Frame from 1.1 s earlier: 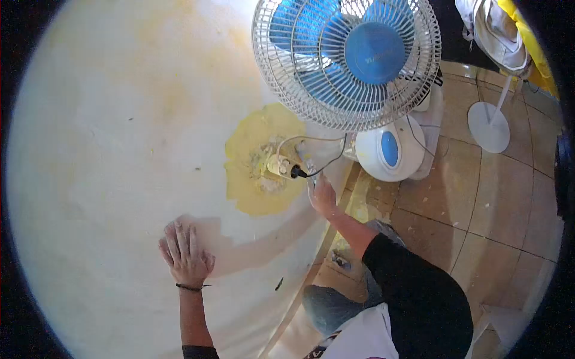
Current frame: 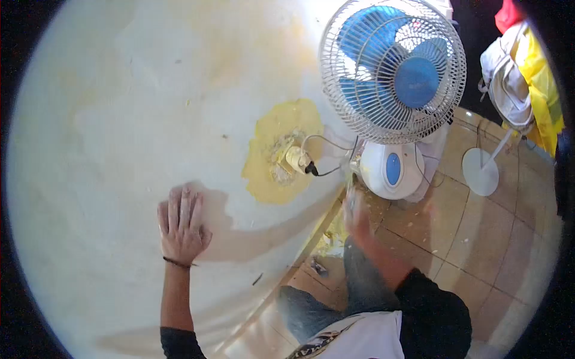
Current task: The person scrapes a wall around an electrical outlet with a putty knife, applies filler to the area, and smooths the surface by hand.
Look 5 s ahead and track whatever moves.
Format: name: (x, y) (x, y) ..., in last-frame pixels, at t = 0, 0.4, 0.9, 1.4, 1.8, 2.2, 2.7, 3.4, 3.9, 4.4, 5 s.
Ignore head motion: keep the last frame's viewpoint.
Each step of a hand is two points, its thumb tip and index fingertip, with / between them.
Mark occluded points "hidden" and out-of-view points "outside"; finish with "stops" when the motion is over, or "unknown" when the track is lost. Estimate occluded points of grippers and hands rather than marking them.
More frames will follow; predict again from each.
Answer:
metal putty knife: (349, 182) (334, 135) (334, 124) (312, 101) (340, 130) (336, 126) (336, 136) (327, 118) (334, 143) (348, 136) (377, 218)
right hand: (344, 203)/(349, 195) (341, 156)/(346, 148) (342, 143)/(345, 131) (335, 123)/(331, 108) (347, 148)/(350, 140) (345, 147)/(347, 137) (344, 149)/(346, 140) (337, 135)/(337, 124) (340, 160)/(342, 150) (351, 159)/(354, 150) (391, 229)/(392, 222)

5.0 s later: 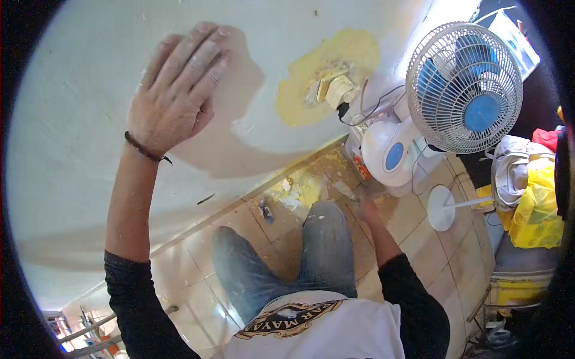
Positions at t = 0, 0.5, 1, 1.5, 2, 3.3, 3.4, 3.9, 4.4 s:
metal putty knife: (348, 191) hidden hidden hidden hidden hidden (246, 246) (278, 237) hidden
left hand: (195, 90)/(224, 54) (155, 103)/(156, 66) (164, 100)/(156, 63) (163, 100)/(158, 61) (161, 101)/(154, 67) (210, 319)/(209, 319) (166, 301)/(159, 294) (98, 227)/(99, 230) unknown
right hand: (356, 208)/(359, 202) (362, 138)/(375, 127) (357, 127)/(365, 125) (342, 134)/(346, 129) (337, 147)/(344, 134) (248, 252)/(246, 249) (245, 252)/(244, 244) (283, 212)/(286, 209) unknown

